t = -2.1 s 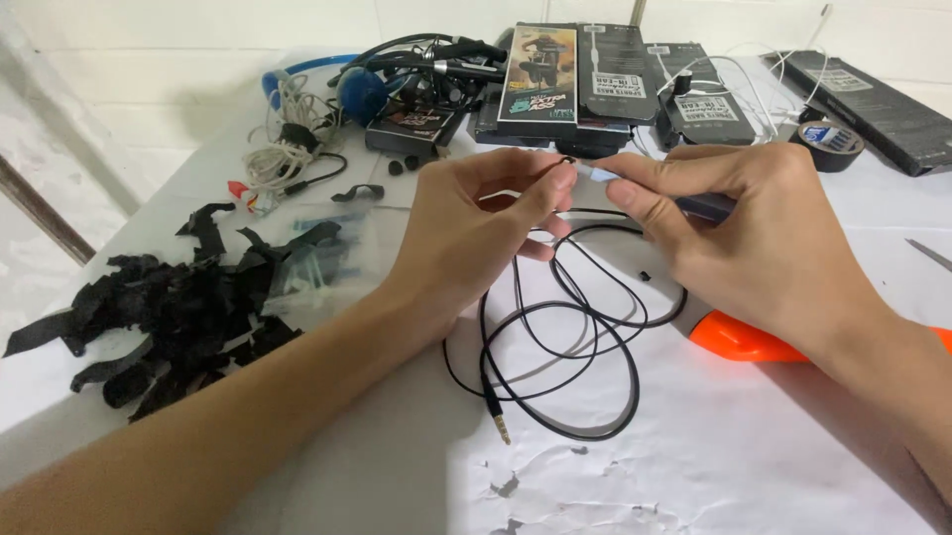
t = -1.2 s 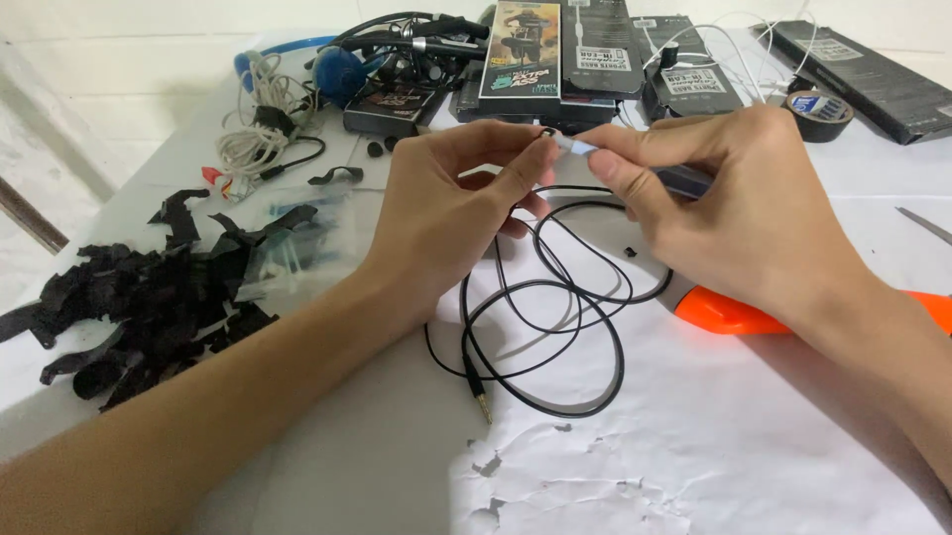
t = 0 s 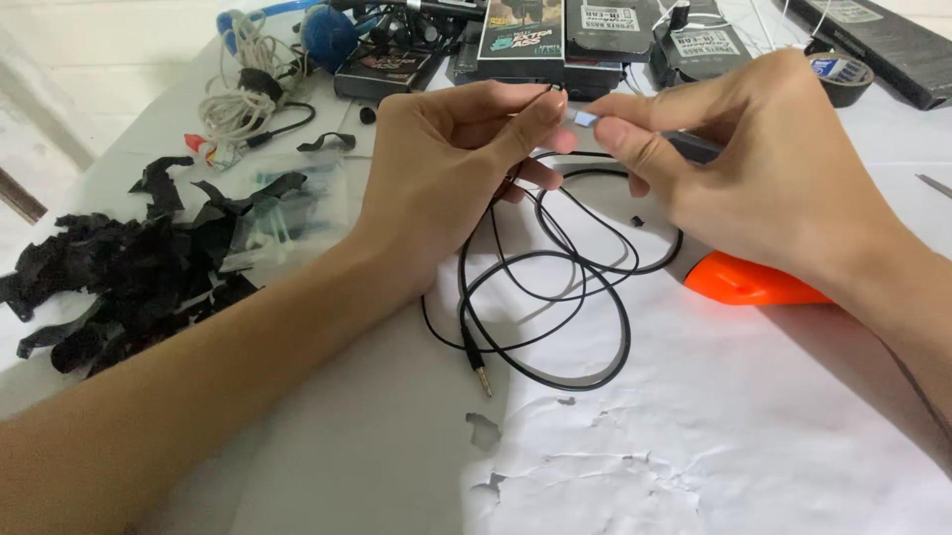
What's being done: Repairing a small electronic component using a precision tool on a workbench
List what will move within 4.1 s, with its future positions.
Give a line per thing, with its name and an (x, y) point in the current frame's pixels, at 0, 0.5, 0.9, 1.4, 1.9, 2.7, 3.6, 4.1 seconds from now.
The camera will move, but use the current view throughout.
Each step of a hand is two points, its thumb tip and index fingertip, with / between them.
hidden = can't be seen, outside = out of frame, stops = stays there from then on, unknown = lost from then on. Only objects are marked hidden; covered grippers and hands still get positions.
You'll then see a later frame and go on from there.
left hand: (562, 100)/(572, 102) (537, 118)/(557, 93) (556, 110)/(565, 109) (548, 108)/(561, 106) (548, 110)/(563, 96) (548, 98)/(560, 102) (558, 121)/(565, 77) (541, 108)/(576, 79)
right hand: (603, 136)/(598, 144) (614, 116)/(602, 113) (607, 118)/(600, 138) (606, 128)/(595, 127) (615, 119)/(605, 127) (618, 117)/(607, 130) (607, 131)/(600, 126) (608, 130)/(596, 134)

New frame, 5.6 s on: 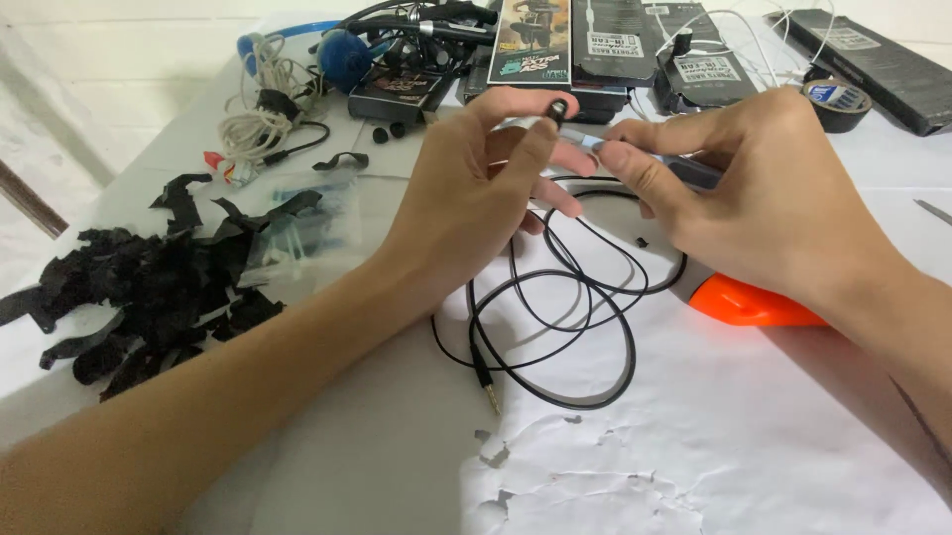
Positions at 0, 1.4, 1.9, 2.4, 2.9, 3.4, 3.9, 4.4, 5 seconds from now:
black wired earbud: (556, 110) (560, 114) (551, 112) (552, 109) (557, 109) (566, 115) (565, 116) (569, 131) (560, 124)
blue and gray precision knife: (654, 158) (659, 153) (654, 160) (651, 159) (660, 153) (665, 150) (664, 151) (656, 157) (671, 141)
left hand: (552, 121)/(576, 112) (555, 127)/(573, 118) (552, 122)/(565, 117) (553, 121)/(567, 110) (557, 117)/(570, 113) (559, 122)/(575, 120) (556, 122)/(573, 122) (554, 143)/(586, 129) (552, 143)/(562, 125)
right hand: (614, 159)/(610, 150) (621, 147)/(612, 146) (613, 160)/(608, 153) (608, 162)/(605, 146) (620, 149)/(604, 155) (626, 145)/(612, 149) (622, 148)/(610, 141) (617, 157)/(604, 148) (638, 135)/(629, 124)

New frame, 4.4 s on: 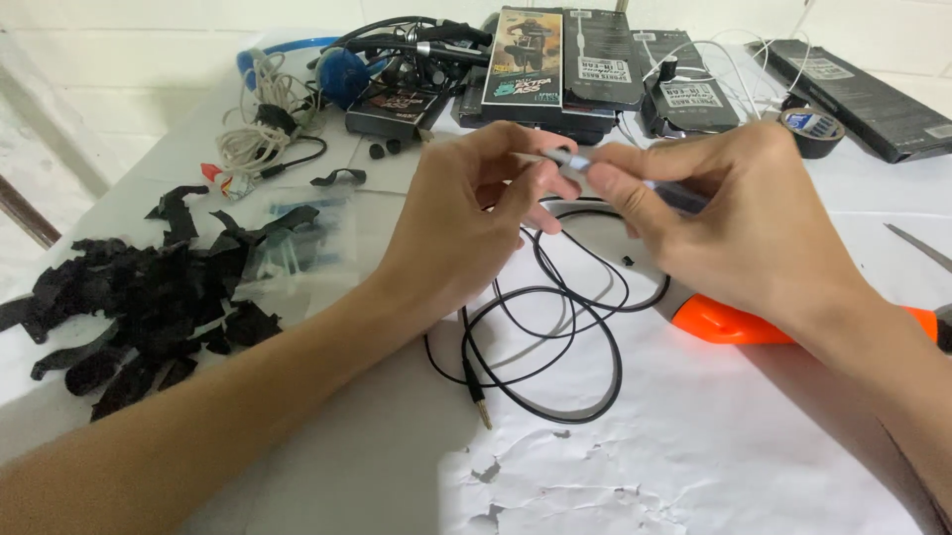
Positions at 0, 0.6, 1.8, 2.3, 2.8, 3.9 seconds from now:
blue and gray precision knife: (640, 181) (654, 167) (642, 181) (643, 181) (644, 180) (644, 189)
left hand: (543, 166)/(574, 153) (541, 166)/(552, 148) (553, 161)/(561, 132) (560, 163)/(559, 145) (553, 160)/(556, 144) (553, 166)/(559, 152)
right hand: (603, 181)/(591, 171) (623, 161)/(615, 149) (598, 181)/(590, 162) (602, 182)/(589, 169) (604, 176)/(598, 178) (603, 185)/(583, 177)

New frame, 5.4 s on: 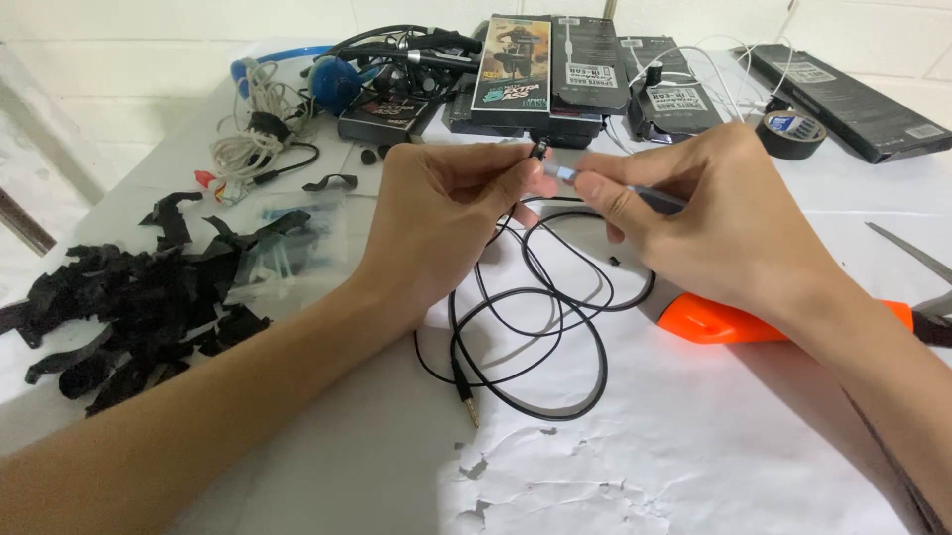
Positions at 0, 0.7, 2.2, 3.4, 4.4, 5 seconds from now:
black wired earbud: (540, 149) (540, 149) (544, 153) (549, 154) (529, 153) (551, 168)
blue and gray precision knife: (625, 190) (623, 194) (640, 166) (621, 186) (635, 167) (619, 180)
left hand: (536, 167)/(546, 157) (535, 167)/(547, 162) (549, 175)/(543, 154) (548, 169)/(541, 158) (524, 159)/(540, 155) (553, 182)/(566, 171)
right hand: (586, 188)/(593, 238) (581, 188)/(564, 198) (605, 159)/(595, 154) (578, 185)/(563, 168) (599, 157)/(592, 150) (583, 185)/(583, 172)

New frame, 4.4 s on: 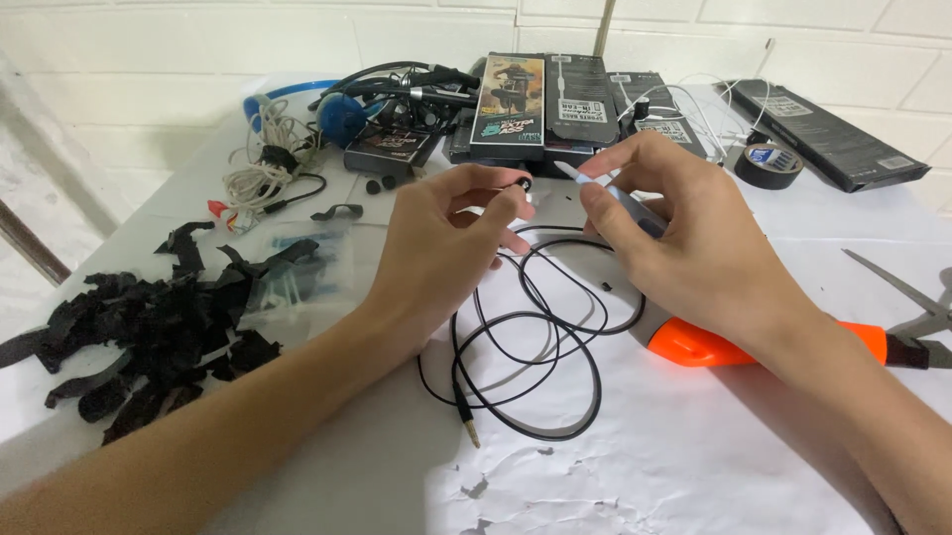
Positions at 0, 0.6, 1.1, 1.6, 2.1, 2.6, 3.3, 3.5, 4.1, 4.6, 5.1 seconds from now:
black wired earbud: (524, 186) (544, 200) (547, 198) (559, 198) (559, 190) (558, 192) (564, 197) stops
blue and gray precision knife: (622, 199) (607, 212) (610, 213) (611, 220) (611, 216) (607, 224) (605, 221) (604, 225) stops
left hand: (519, 192)/(534, 187) (546, 214)/(558, 202) (528, 213)/(545, 199) (537, 213)/(552, 215) (531, 204)/(549, 212) (535, 209)/(544, 238) (545, 210)/(555, 242) (535, 214)/(546, 238) (537, 213)/(540, 243) (540, 219)/(549, 244) (543, 216)/(551, 245)
right hand: (588, 190)/(582, 183) (573, 216)/(574, 204) (583, 203)/(597, 209) (578, 207)/(604, 215) (578, 202)/(602, 216) (578, 213)/(601, 219) (585, 216)/(592, 214) (560, 228)/(587, 222) (558, 226)/(584, 224) (559, 229)/(585, 221) (558, 234)/(587, 227)

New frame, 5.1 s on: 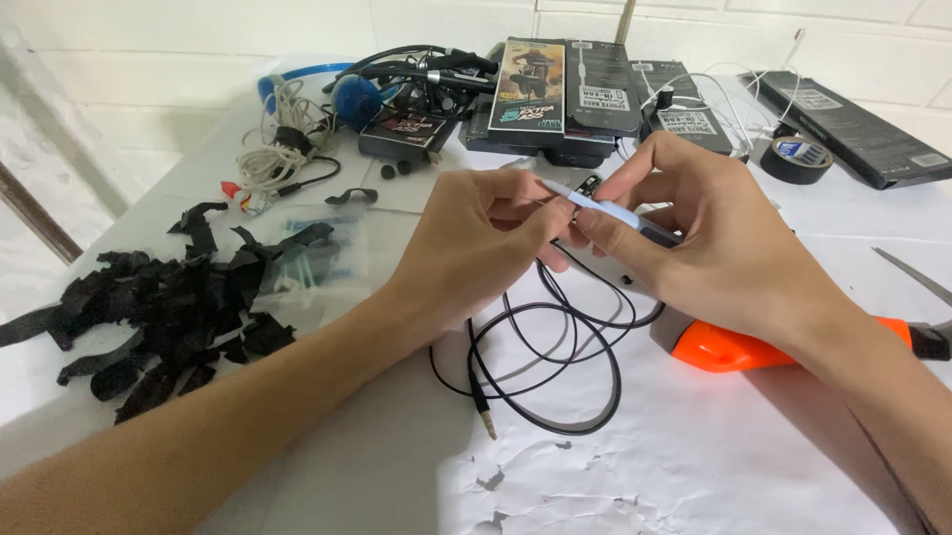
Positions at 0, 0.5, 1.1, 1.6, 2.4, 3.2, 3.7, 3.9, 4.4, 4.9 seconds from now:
black wired earbud: (589, 186) (588, 186) (585, 179) (583, 179) (585, 180) (586, 177) (570, 178) (565, 168) stops
blue and gray precision knife: (622, 215) (621, 215) (623, 211) (621, 213) (626, 209) (629, 208) (638, 195) (645, 190) (643, 198) (637, 207)
left hand: (566, 204)/(573, 235) (568, 202)/(575, 235) (561, 200)/(566, 232) (555, 201)/(539, 236) (556, 200)/(570, 230) (557, 199)/(542, 241) (550, 189)/(571, 214) (548, 183)/(563, 188) (555, 187)/(564, 184) (562, 178)/(572, 183)
right hand: (581, 223)/(611, 216) (580, 221)/(609, 218) (586, 215)/(610, 215) (583, 214)/(609, 221) (588, 208)/(610, 214) (590, 208)/(613, 213) (603, 189)/(629, 202) (607, 180)/(639, 194) (603, 189)/(634, 203) (591, 207)/(616, 216)

